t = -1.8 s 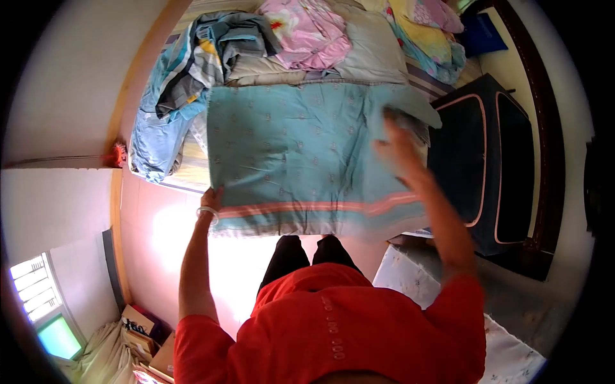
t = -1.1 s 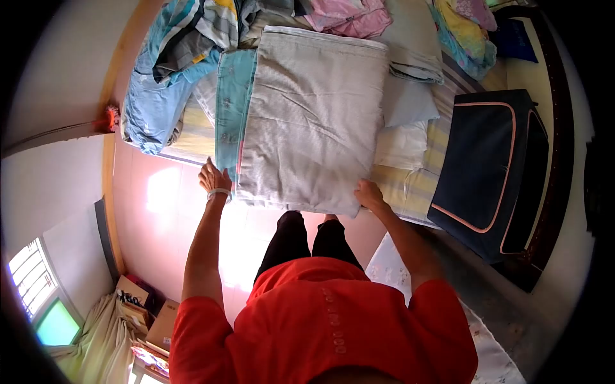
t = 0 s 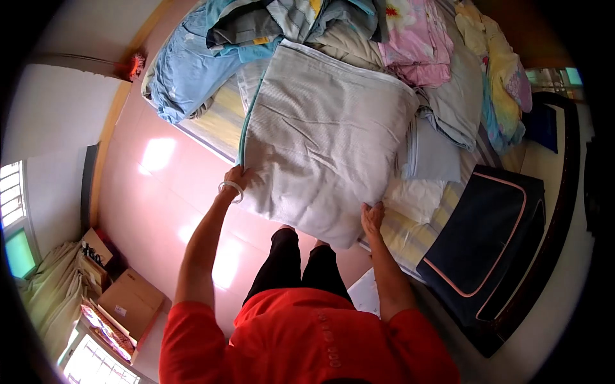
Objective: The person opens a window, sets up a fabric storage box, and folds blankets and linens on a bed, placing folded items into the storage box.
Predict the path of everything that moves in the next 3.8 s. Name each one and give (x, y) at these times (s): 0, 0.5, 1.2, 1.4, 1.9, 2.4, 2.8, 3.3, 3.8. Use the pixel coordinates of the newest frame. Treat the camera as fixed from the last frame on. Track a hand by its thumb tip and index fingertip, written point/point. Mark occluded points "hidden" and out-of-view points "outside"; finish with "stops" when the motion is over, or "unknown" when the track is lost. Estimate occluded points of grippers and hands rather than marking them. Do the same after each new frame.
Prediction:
teal and grey blanket: (322, 139) (323, 138) (365, 187) (402, 222) (406, 229) (388, 203) (380, 193) (402, 210) (457, 235)
left hand: (250, 169)/(244, 171) (248, 167)/(240, 160) (276, 205)/(277, 201) (337, 256)/(347, 255) (367, 282)/(370, 281) (314, 165)/(298, 149) (333, 159)/(320, 134) (344, 198)/(344, 192) (364, 230)/(367, 205)
right hand: (362, 204)/(377, 201) (365, 201)/(375, 198) (426, 236)/(420, 230) (463, 241)/(450, 230) (427, 267)/(418, 258) (407, 263)/(402, 259) (402, 249)/(403, 249) (409, 258)/(409, 255) (472, 271)/(476, 268)

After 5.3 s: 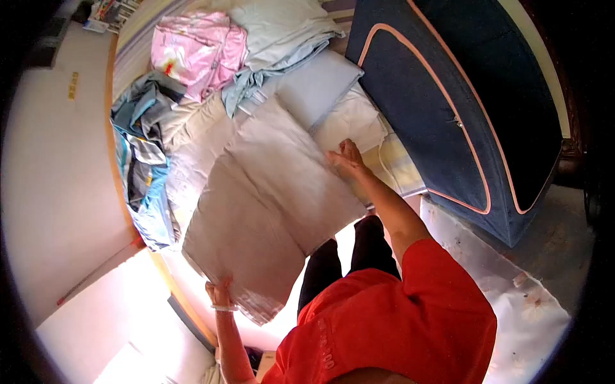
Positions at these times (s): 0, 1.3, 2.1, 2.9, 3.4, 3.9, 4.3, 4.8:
teal and grey blanket: (267, 206) hidden (558, 113) (534, 90) (489, 78) (471, 63) (489, 49) (476, 60)

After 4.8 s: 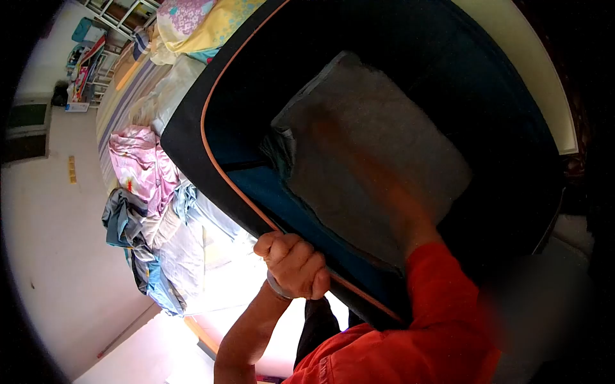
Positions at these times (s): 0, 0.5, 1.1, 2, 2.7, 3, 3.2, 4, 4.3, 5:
teal and grey blanket: (370, 154) (325, 211) hidden hidden hidden hidden hidden hidden hidden hidden
white folded linen: (272, 229) (272, 229) (272, 229) (266, 230) (233, 304) (238, 340) (214, 335) (237, 265) stops
blue, yellow and grey striped blanket: (127, 230) (127, 230) (127, 230) (127, 230) (127, 230) (127, 230) (127, 230) (127, 230) (127, 247) (109, 277)
left hand: (327, 266)/(316, 263) (333, 276)/(322, 277) (250, 345)/(250, 341) outside (233, 361)/(237, 361) (205, 348)/(208, 348) (210, 343)/(211, 342) (187, 325)/(188, 324) (143, 286)/(153, 288) (120, 312)/(118, 310)
right hand: (308, 128)/(313, 110) (335, 170)/(335, 164) (215, 328)/(219, 311) (273, 230)/(285, 229) (236, 308)/(244, 298) (238, 340)/(244, 330) (221, 345)/(227, 335) (260, 314)/(264, 311) (302, 318)/(305, 317) (260, 315)/(264, 312)

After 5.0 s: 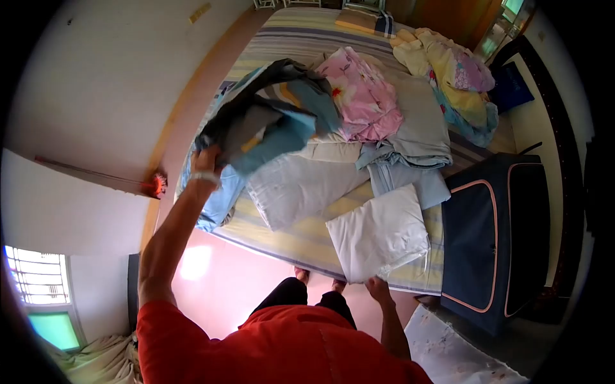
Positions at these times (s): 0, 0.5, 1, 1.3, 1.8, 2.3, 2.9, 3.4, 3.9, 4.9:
blue, yellow and grey striped blanket: (269, 115) (298, 197) (297, 204) (285, 182) (278, 178) (275, 171) (325, 218) (322, 231) (312, 230) (333, 250)
left hand: (220, 155)/(217, 150) (317, 281)/(312, 278) (361, 314)/(365, 305) (302, 267)/(305, 264) (223, 169)/(212, 179) (221, 167)/(222, 172) (286, 262)/(298, 268) (257, 301)/(259, 295) (255, 283)/(262, 278) (273, 254)/(281, 254)
right hand: (366, 284)/(369, 283) (344, 244)/(334, 250) (365, 204)/(345, 206) (360, 243)/(364, 240) (377, 326)/(380, 327) (360, 283)/(365, 280) (376, 245)/(374, 246) (388, 196)/(393, 197) (342, 178)/(358, 165) (388, 238)/(392, 223)

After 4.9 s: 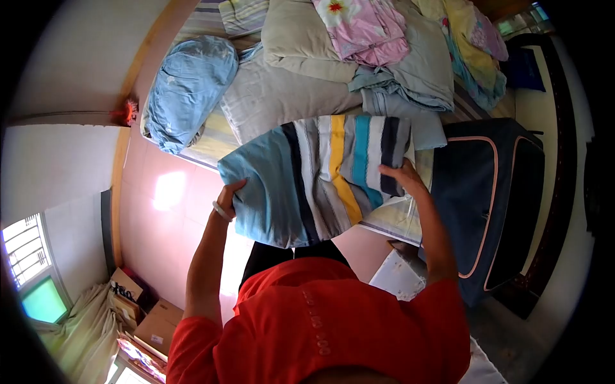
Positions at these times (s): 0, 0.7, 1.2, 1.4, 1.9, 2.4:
blue, yellow and grey striped blanket: (315, 178) (319, 109) hidden hidden (327, 169) (331, 178)
left hand: (243, 178)/(253, 179) (100, 80)/(103, 59) unknown
right hand: (383, 172)/(387, 156) (498, 101)/(509, 94) unknown

